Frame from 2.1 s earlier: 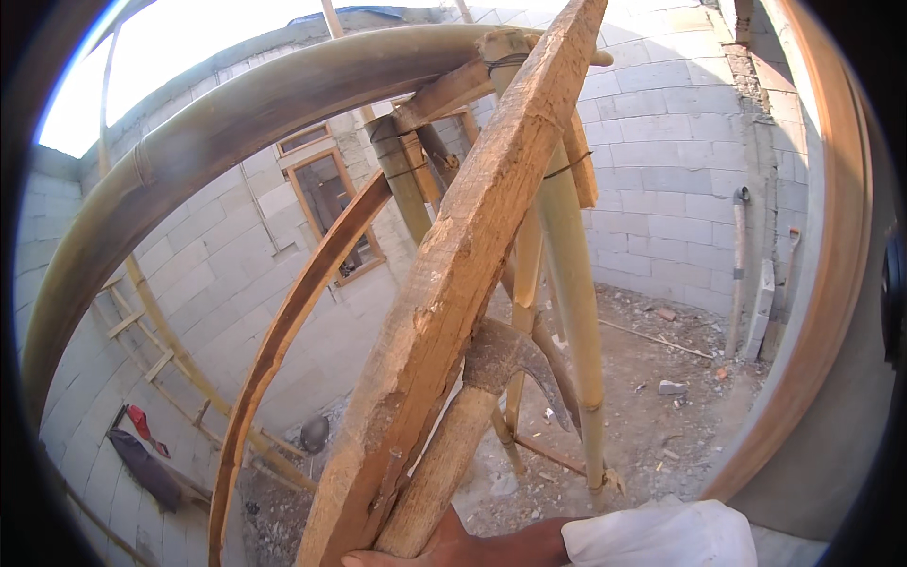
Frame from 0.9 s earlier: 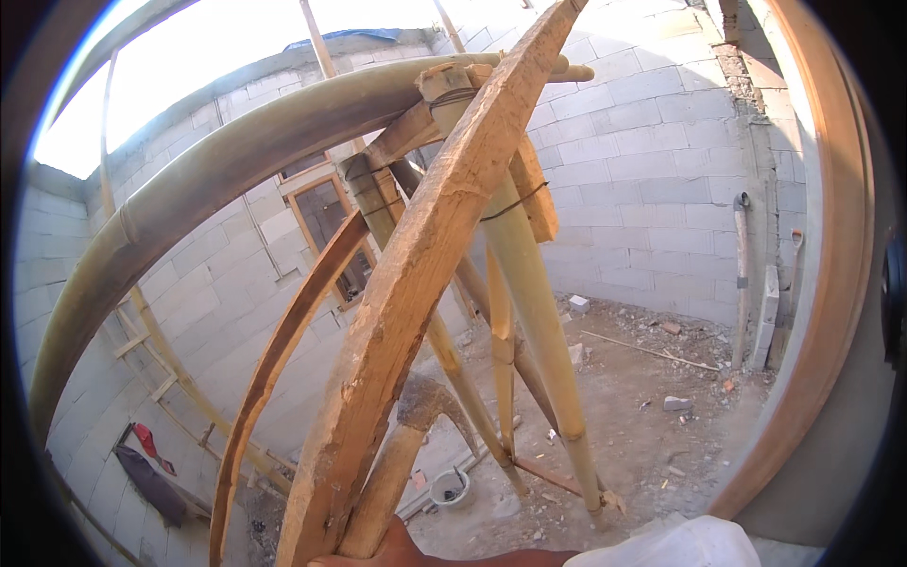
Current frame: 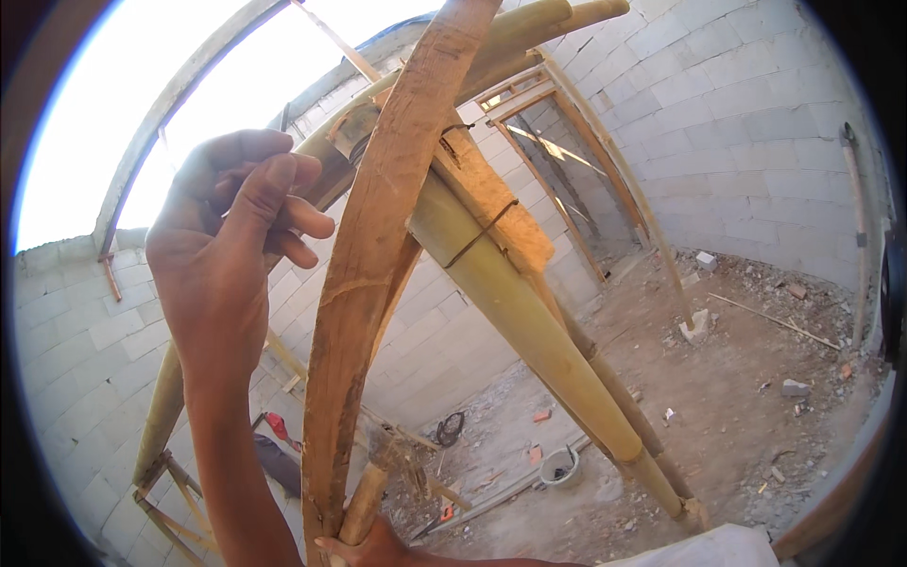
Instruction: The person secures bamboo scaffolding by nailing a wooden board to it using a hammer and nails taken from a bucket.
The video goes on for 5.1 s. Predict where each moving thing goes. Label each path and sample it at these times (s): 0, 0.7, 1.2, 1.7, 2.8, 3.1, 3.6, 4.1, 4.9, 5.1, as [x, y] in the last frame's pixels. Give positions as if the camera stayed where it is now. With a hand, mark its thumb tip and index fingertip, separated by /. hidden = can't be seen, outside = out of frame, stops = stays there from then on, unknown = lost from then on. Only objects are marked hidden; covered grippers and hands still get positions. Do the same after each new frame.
long wooden board: [366, 262] [400, 218] [420, 203] [625, 486] [818, 420] [800, 446] [776, 469] [769, 475] stops
claw hammer with wooden handle: [371, 485] [374, 483] [392, 500] [561, 565] outside outside [761, 551] [763, 540] [775, 491] [770, 489]
steel nail: [248, 173] [397, 96] [396, 85] [713, 242] [808, 424] [790, 447] [766, 478] [758, 486] hidden hidden
left hand: [279, 166]/[289, 144] [398, 86]/[405, 92] [409, 98]/[412, 97] [710, 269]/[701, 254] [807, 434]/[805, 428] [791, 456]/[790, 451] [765, 484]/[765, 481] stops
right hand: [323, 542]/[328, 522] [333, 540]/[335, 518] [350, 554]/[357, 526] outside outside outside [746, 561]/[747, 561] [747, 554]/[750, 554] [765, 509]/[768, 509] [763, 504]/[767, 503]

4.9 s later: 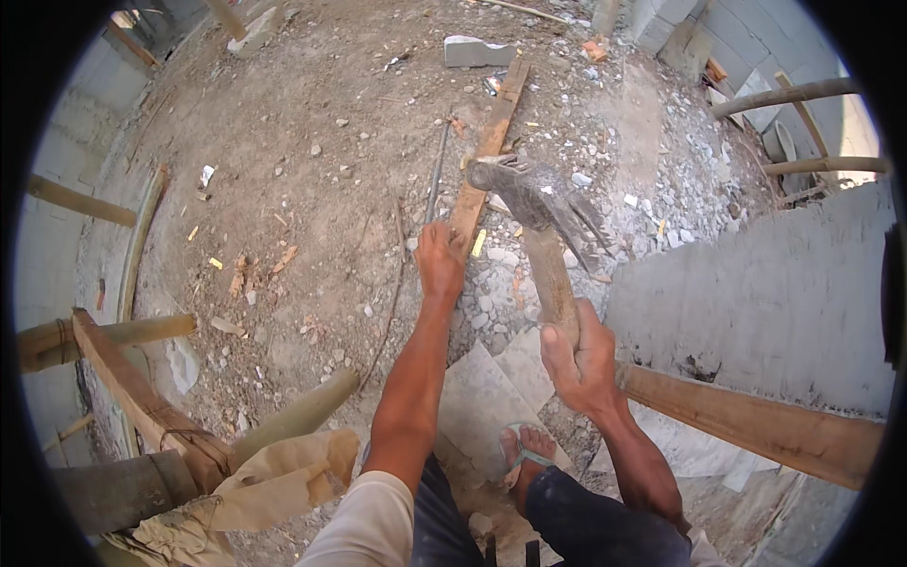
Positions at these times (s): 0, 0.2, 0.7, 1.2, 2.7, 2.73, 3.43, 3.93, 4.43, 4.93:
long wooden board: [466, 213] [468, 220] [462, 251] [453, 260] [457, 262] [457, 261] [443, 302] [388, 506] stops
claw hammer with wooden handle: [546, 262] [513, 253] [664, 236] [747, 312] [783, 223] [786, 243] [549, 371] [543, 388] [532, 387] [434, 431]
left hand: [458, 241]/[451, 231] [465, 240]/[459, 231] [472, 277]/[443, 257] [467, 286]/[437, 266] [464, 287]/[437, 271] [466, 287]/[439, 271] [453, 349]/[427, 323] [367, 496]/[348, 484] [376, 519]/[359, 513] [289, 505]/[275, 507]
right hand: [540, 328]/[548, 319] [516, 305]/[527, 295] [554, 293]/[548, 280] [581, 287]/[560, 286] [610, 230]/[606, 257] [619, 241]/[613, 264] [543, 402]/[547, 401] [542, 399]/[547, 404] [566, 419]/[573, 404] [529, 415]/[526, 384]

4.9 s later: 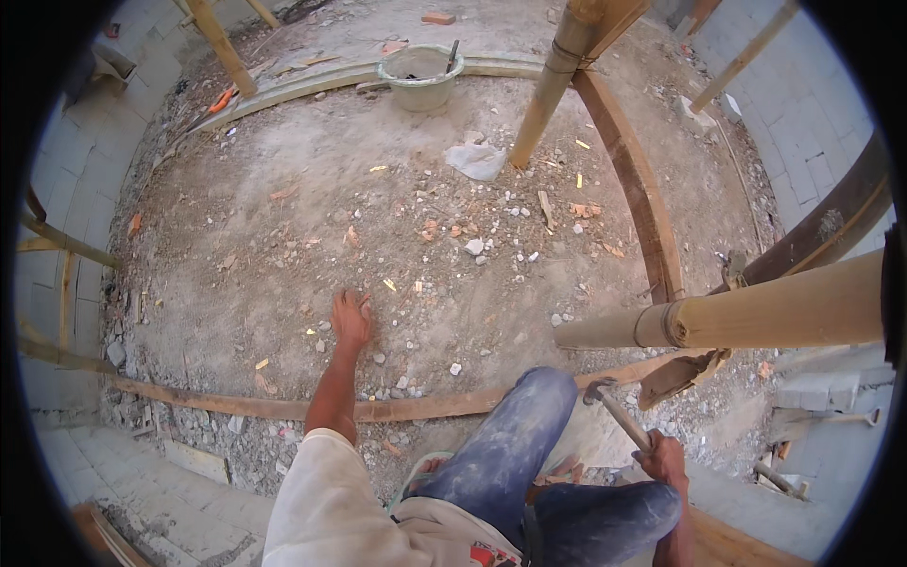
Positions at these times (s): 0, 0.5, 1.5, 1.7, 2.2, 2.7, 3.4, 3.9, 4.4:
claw hammer with wooden handle: [621, 417] [529, 335] [403, 239] stops
pale green bucket of nails: [421, 78] [421, 78] [422, 72] [415, 97] [416, 193] stops
left hand: [368, 305]/[354, 289] [363, 280]/[341, 265] stops
right hand: [635, 457]/[649, 444] [597, 409]/[589, 381] [438, 100]/[429, 86] [434, 130]/[427, 126] [421, 251]/[421, 235] [427, 195]/[427, 190] [429, 185]/[429, 182] [434, 188]/[433, 184] [431, 205]/[433, 201]

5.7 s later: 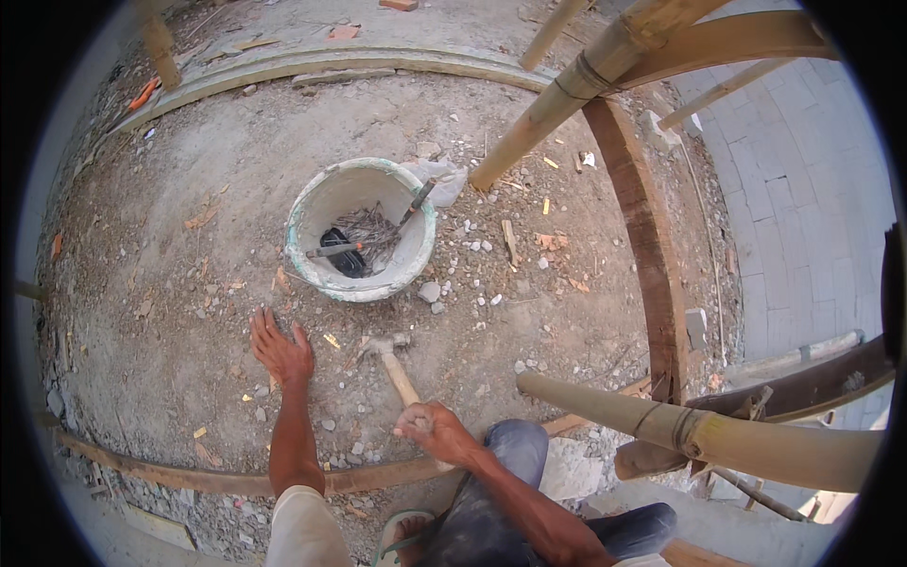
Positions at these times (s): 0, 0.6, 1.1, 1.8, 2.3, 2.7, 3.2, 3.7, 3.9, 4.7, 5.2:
long wooden board: [383, 476] [383, 476] [383, 476] [383, 476] [383, 476] [383, 476] [383, 476] [383, 476] [383, 476] [383, 476] [594, 389]
claw hammer with wooden handle: [401, 383] [548, 502] [614, 522] [725, 500] [700, 460] [675, 442] [670, 434] [644, 425] [673, 448] [696, 451] [726, 444]
steel nail: hidden hidden [566, 539] [580, 477] [570, 425] [571, 422] [574, 415] [596, 400] [618, 383] [623, 384] hidden
left hand: [297, 326]/[269, 309] [397, 424]/[391, 414] [550, 509]/[550, 491] [592, 484]/[588, 481] [582, 428]/[576, 430] [582, 423]/[577, 424] [584, 417]/[580, 416] [608, 401]/[604, 398] [628, 388]/[626, 384] [629, 385]/[630, 385] [614, 394]/[618, 384]
right hand: [402, 434]/[405, 424] [548, 512]/[542, 515] [592, 532]/[580, 530] [683, 538]/[698, 509] [679, 468]/[664, 460] [659, 445]/[644, 451] [654, 441]/[640, 448] [629, 445]/[614, 454] [650, 461]/[641, 462] [676, 461]/[661, 456] [702, 455]/[680, 456]

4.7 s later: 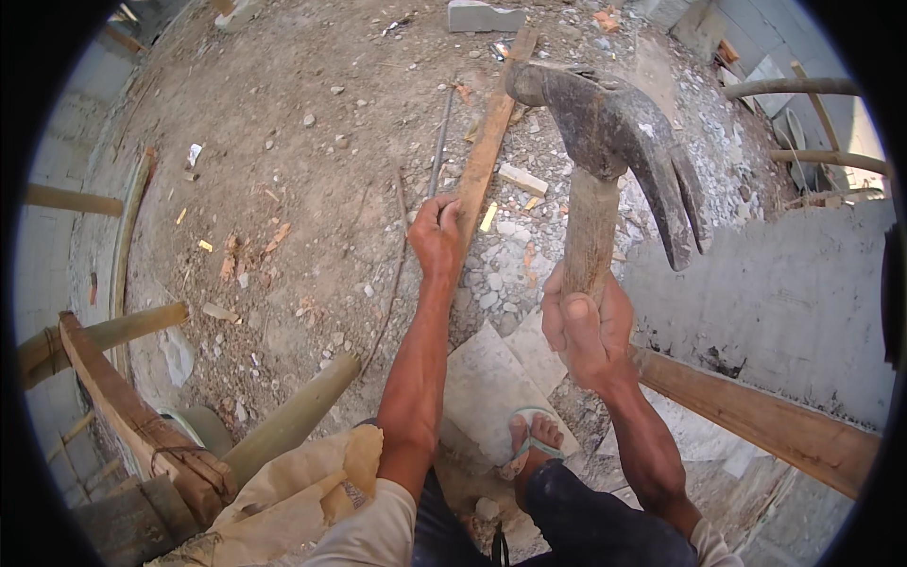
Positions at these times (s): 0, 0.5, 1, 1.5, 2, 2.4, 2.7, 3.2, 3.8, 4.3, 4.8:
long wooden board: [472, 198] [461, 228] [458, 244] [455, 243] [457, 247] [452, 246] [455, 245] [369, 538] stops
claw hammer with wooden handle: [592, 220] [623, 157] [616, 154] [519, 194] [592, 193] [503, 240] [534, 222] [546, 290] [552, 312] [555, 301] [565, 314]
left hand: [451, 205]/[453, 201] [441, 245]/[431, 230] [441, 270]/[425, 250] [439, 270]/[427, 250] [440, 270]/[430, 251] [426, 270]/[418, 250] [432, 267]/[423, 248] [428, 254]/[416, 239] [388, 222]/[381, 225] [372, 424]/[364, 416] [227, 460]/[213, 456]
right hand: [562, 295]/[545, 291] [564, 274]/[545, 295] [617, 226]/[565, 257] [536, 243]/[522, 285] [615, 223]/[562, 243] [521, 245]/[501, 286] [527, 241]/[508, 274] [543, 315]/[538, 337] [546, 327]/[541, 346] [552, 309]/[547, 329] [563, 306]/[562, 332]

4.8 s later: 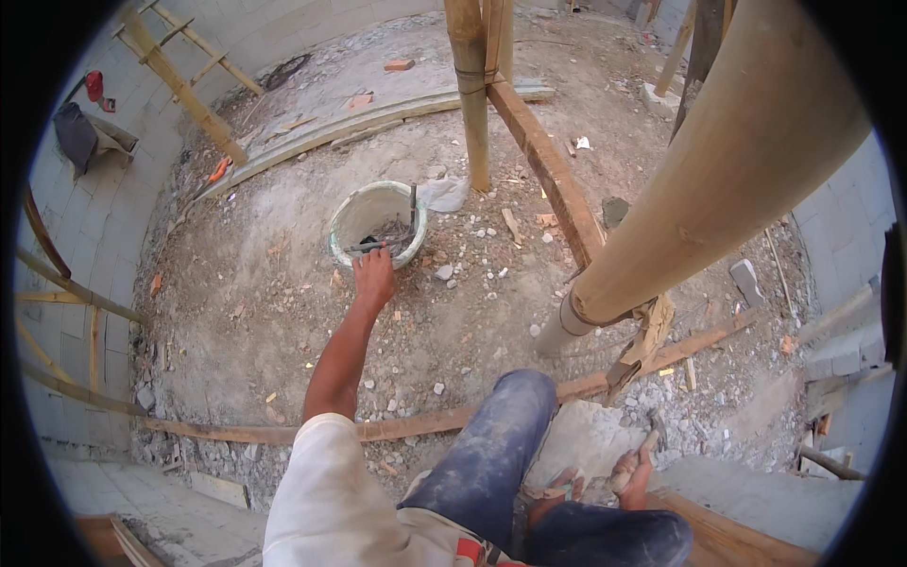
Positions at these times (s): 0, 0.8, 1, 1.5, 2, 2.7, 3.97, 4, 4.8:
claw hammer with wooden handle: [645, 447] [640, 453] [641, 455] [634, 457] [630, 460] [625, 455] [676, 418] [682, 414] [722, 374]
pale green bucket of nails: [377, 227] [428, 362] stops
steel nail: hidden hidden hidden hidden hidden [478, 402] [656, 342] stops
left hand: [387, 265]/[384, 250] [421, 369]/[417, 360] [427, 368]/[425, 350] [428, 361]/[431, 352] [421, 365]/[425, 354] [472, 404]/[466, 403] [666, 345]/[664, 342] stops
right hand: [647, 442]/[635, 452] [633, 453]/[628, 464] [631, 455]/[627, 467] [624, 457]/[620, 469] [619, 460]/[613, 471] [622, 455]/[611, 461] [661, 430]/[659, 435] [667, 427]/[665, 431] [699, 388]/[697, 392]

